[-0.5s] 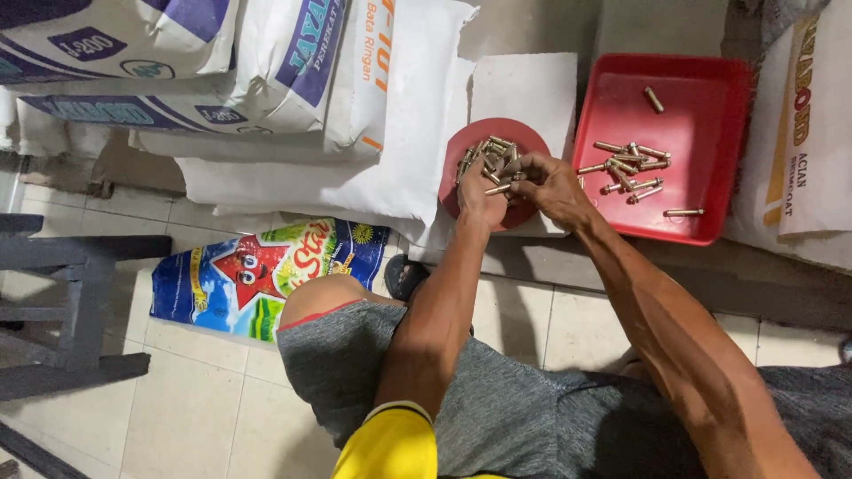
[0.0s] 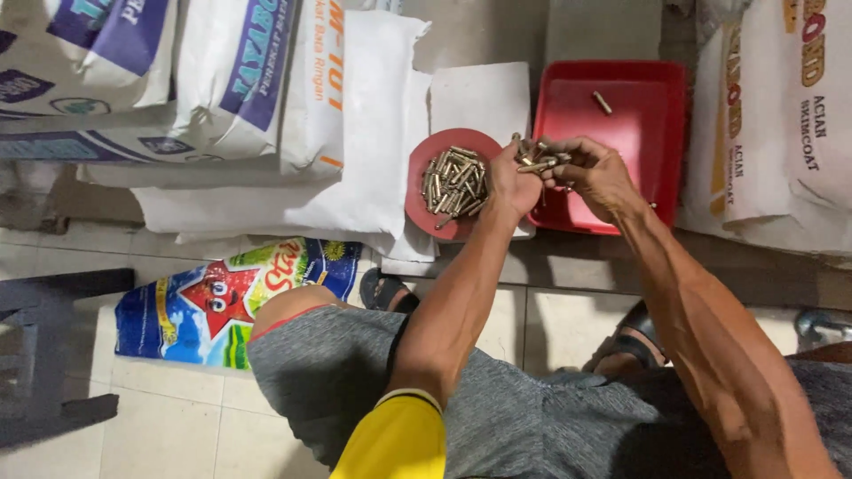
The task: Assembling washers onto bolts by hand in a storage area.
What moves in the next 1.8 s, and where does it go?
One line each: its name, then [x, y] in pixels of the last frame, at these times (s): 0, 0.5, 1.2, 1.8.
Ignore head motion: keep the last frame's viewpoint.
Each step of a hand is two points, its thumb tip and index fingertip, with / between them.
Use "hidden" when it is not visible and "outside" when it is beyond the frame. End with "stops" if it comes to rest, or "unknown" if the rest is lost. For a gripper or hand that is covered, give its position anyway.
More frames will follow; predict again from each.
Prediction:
handful of metal bolts: [538, 160] [581, 160] [591, 163] [583, 161]
left hand: [515, 138]/[530, 142] [558, 144]/[571, 145] [571, 154]/[573, 145] [575, 142]/[571, 140]
right hand: [554, 172]/[552, 146] [590, 177]/[593, 148] [594, 181]/[594, 153] [588, 171]/[593, 150]

